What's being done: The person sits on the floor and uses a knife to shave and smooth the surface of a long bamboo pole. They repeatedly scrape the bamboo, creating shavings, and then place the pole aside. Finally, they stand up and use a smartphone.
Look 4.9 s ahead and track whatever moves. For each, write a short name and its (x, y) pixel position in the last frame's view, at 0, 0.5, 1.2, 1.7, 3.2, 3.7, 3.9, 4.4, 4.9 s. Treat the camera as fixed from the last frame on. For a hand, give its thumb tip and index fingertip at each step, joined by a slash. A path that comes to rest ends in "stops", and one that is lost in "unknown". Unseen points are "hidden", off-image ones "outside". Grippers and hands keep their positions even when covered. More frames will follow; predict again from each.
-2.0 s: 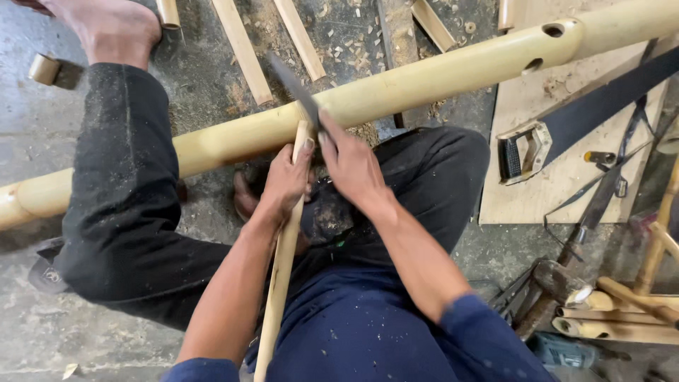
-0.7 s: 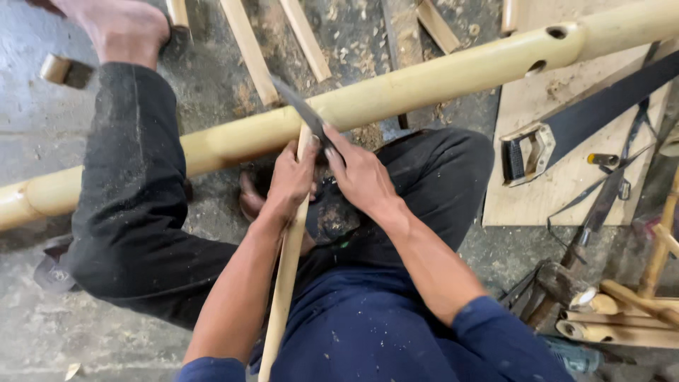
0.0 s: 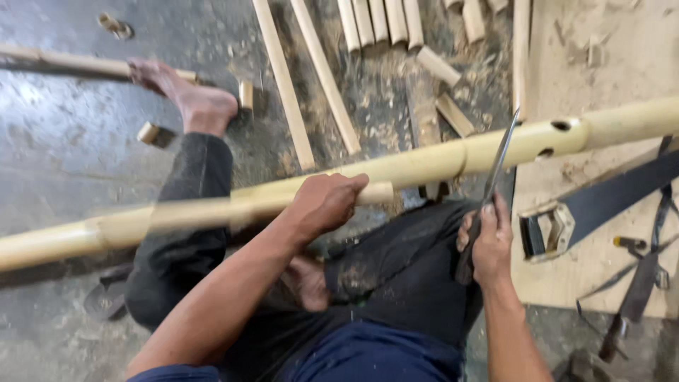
carving knife: (489, 193) (485, 185) (486, 185) (491, 187) (348, 183) (346, 181) (346, 185) (338, 178) (345, 200)
thin bamboo stick: (271, 205) (301, 51) (320, 126) stops
thin bamboo stick: (325, 74) (325, 74) (326, 66) (196, 88) (311, 298) (311, 293) (313, 293) (310, 301) (308, 297)
left hand: (357, 202)/(364, 189) (317, 149)/(323, 148) (344, 140)/(364, 120) (128, 51)/(137, 13) (346, 204)/(339, 213) (347, 202)/(342, 209) (346, 209)/(342, 217) (343, 207)/(343, 223) (348, 219)/(340, 219)
right hand: (488, 209)/(489, 193) (486, 208)/(491, 185) (485, 206)/(482, 188) (485, 208)/(489, 188) (364, 220)/(358, 198) (364, 219)/(358, 196) (364, 226)/(357, 204) (356, 214)/(350, 192) (366, 235)/(358, 212)

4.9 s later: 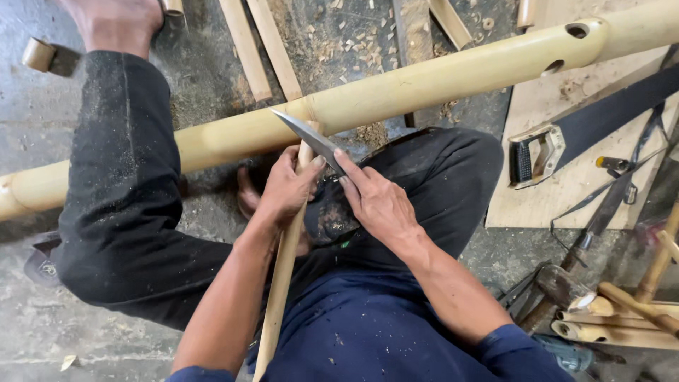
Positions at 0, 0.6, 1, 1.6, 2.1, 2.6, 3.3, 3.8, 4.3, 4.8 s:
carving knife: (318, 143) (310, 129) (315, 116) (319, 134) (310, 123) (321, 129) (311, 123) (321, 120) (310, 112) (327, 139)
left hand: (323, 165)/(314, 164) (314, 155)/(314, 164) (322, 153)/(326, 169) (326, 159)/(326, 162) (319, 152)/(324, 170) (327, 155)/(326, 160) (315, 150)/(317, 166) (324, 149)/(325, 165) (324, 150)/(323, 165) (335, 163)/(323, 161)
right hand: (346, 185)/(335, 157) (333, 168)/(325, 141) (340, 171)/(332, 142) (348, 176)/(337, 148) (333, 163)/(325, 137) (348, 173)/(339, 145) (335, 164)/(326, 136) (345, 168)/(335, 140) (338, 155)/(326, 130) (355, 181)/(343, 153)

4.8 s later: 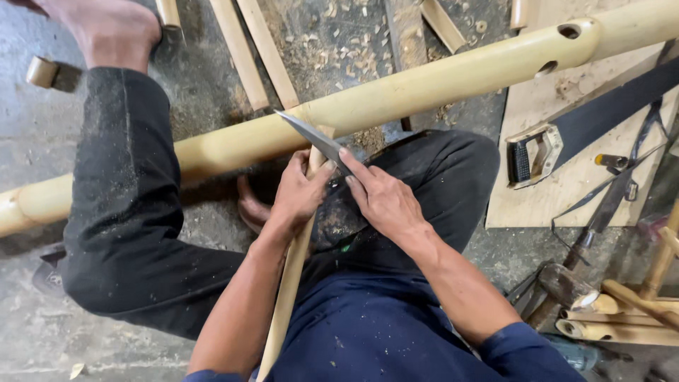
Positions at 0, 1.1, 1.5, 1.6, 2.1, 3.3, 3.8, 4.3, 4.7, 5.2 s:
carving knife: (324, 144) (322, 142) (317, 138) (316, 127) (315, 143) (359, 113) (417, 127) (483, 137) (526, 160) (520, 250)
thin bamboo stick: (293, 258) (294, 255) (292, 256) (293, 257) (287, 257) (287, 246) (288, 252) (224, 114) outside (266, 2)
left hand: (332, 168)/(321, 166) (326, 167)/(322, 166) (325, 164)/(323, 165) (325, 156)/(324, 166) (324, 164)/(319, 163) (317, 156)/(320, 168) (304, 145)/(320, 166) (372, 127)/(389, 112) (302, 77)/(314, 67) (275, 99)/(271, 84)
right hand: (352, 185)/(340, 158) (352, 184)/(340, 156) (345, 182)/(334, 154) (339, 165)/(331, 140) (345, 184)/(334, 156) (370, 160)/(366, 131) (427, 166)/(423, 135) (483, 159)/(484, 134) (501, 182)/(500, 165) (497, 259)/(499, 265)

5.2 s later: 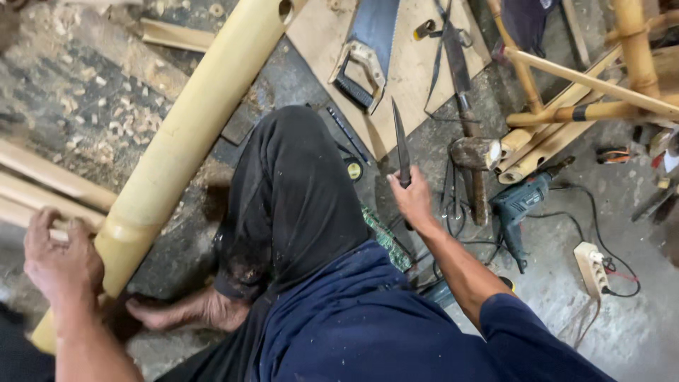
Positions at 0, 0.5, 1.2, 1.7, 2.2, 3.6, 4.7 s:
carving knife: (403, 159) (392, 155) (269, 111) (281, 107) (278, 107) (259, 139) (115, 235)
thin bamboo stick: outside outside outside outside outside outside (189, 359)
left hand: (72, 224)/(56, 215) (80, 234)/(56, 236) (46, 156)/outside outside outside outside (153, 247)/(163, 243)
right hand: (392, 181)/(398, 183) (381, 177)/(390, 181) (277, 153)/(286, 158) (285, 145)/(293, 148) (280, 143)/(290, 148) (269, 172)/(269, 166) (177, 254)/(148, 239)

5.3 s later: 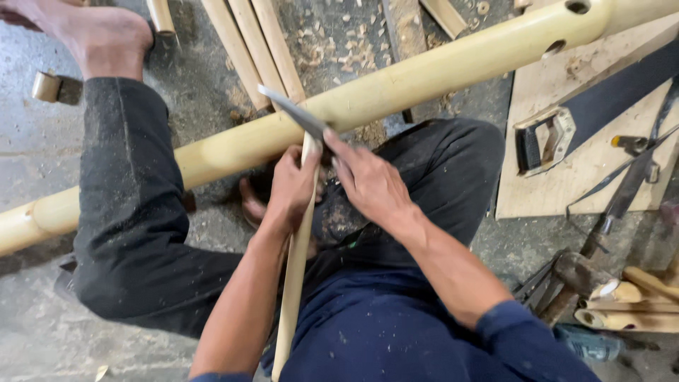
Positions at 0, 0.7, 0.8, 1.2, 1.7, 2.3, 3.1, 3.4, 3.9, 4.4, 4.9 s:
carving knife: (308, 120) (315, 121) (319, 137) (319, 122) (312, 120) (308, 97) (315, 120) (322, 139) (312, 129) (319, 137) (312, 133)
left hand: (320, 152)/(320, 164) (325, 152)/(327, 160) (330, 164)/(322, 163) (321, 151)/(318, 166) (321, 151)/(324, 170) (329, 160)/(322, 172) (321, 148)/(323, 171) (329, 161)/(322, 169) (319, 154)/(320, 168) (331, 162)/(324, 163) (326, 159)/(323, 168)
right hand: (341, 169)/(328, 142) (348, 166)/(334, 141) (352, 182)/(338, 157) (344, 165)/(332, 137) (339, 166)/(328, 141) (337, 146)/(323, 115) (346, 159)/(332, 134) (352, 183)/(340, 156) (341, 174)/(329, 145) (353, 176)/(337, 149) (343, 177)/(331, 149)

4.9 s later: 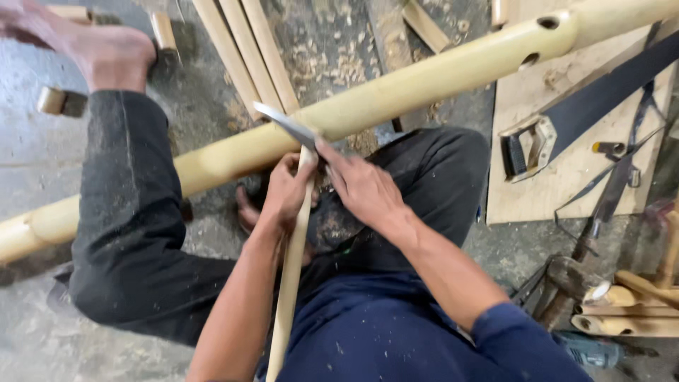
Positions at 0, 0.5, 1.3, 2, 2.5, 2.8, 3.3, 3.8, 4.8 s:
carving knife: (301, 135) (298, 127) (300, 127) (308, 141) (291, 120) (291, 143) (304, 86) (449, 122) (482, 128)
thin bamboo stick: (292, 260) (287, 264) (290, 252) (289, 251) (285, 255) (284, 254) (284, 259) outside outside
left hand: (315, 161)/(314, 171) (307, 159)/(314, 177) (311, 153)/(314, 166) (318, 163)/(313, 169) (306, 157)/(310, 172) (313, 171)/(308, 168) (309, 151)/(316, 165) (299, 99)/(301, 101) (284, 127)/(282, 123)
right hand: (332, 176)/(320, 151) (328, 166)/(314, 139) (334, 168)/(319, 143) (340, 182)/(326, 159) (322, 157)/(307, 134) (325, 179)/(311, 155) (324, 133)/(313, 98) (454, 141)/(456, 115) (461, 156)/(487, 123)

